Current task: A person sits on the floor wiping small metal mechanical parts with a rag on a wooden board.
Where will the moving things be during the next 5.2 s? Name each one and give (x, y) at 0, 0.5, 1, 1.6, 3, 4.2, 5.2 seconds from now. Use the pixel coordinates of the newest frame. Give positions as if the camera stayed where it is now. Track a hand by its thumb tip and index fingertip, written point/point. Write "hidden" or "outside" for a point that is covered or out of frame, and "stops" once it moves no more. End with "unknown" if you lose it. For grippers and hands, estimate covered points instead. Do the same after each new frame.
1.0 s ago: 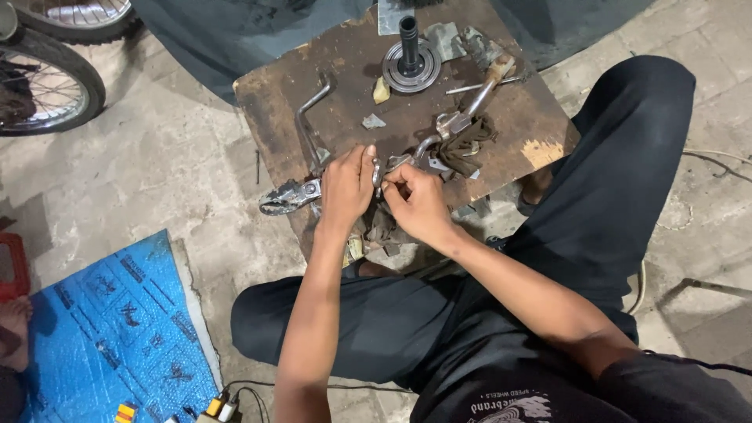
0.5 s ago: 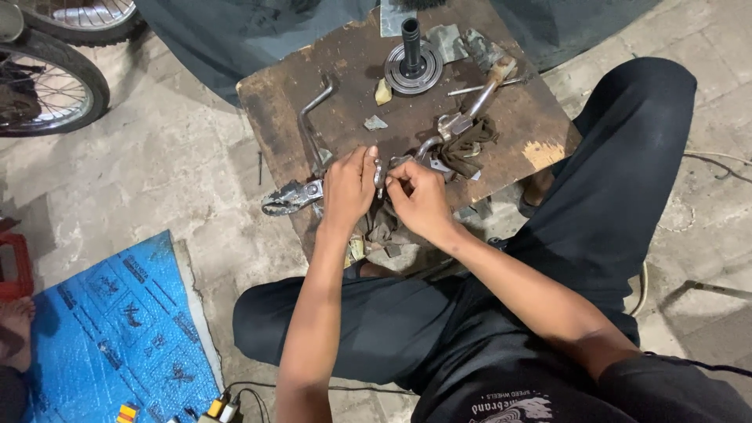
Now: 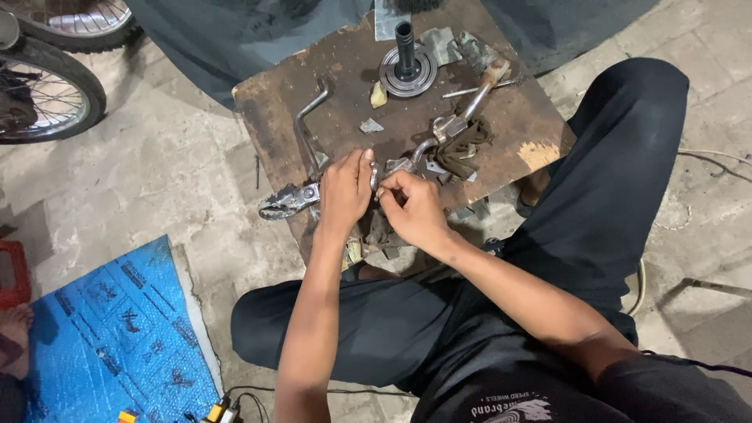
small sandpaper scrap: (378, 193) (382, 188) (385, 184) (382, 188) (384, 186) (384, 184) (389, 173)
right hand: (383, 191)/(380, 190) (386, 188)/(384, 188) (389, 186)/(386, 187) (386, 189)/(385, 190) (388, 185)/(387, 188) (388, 183)/(388, 184) (394, 179)/(392, 172)

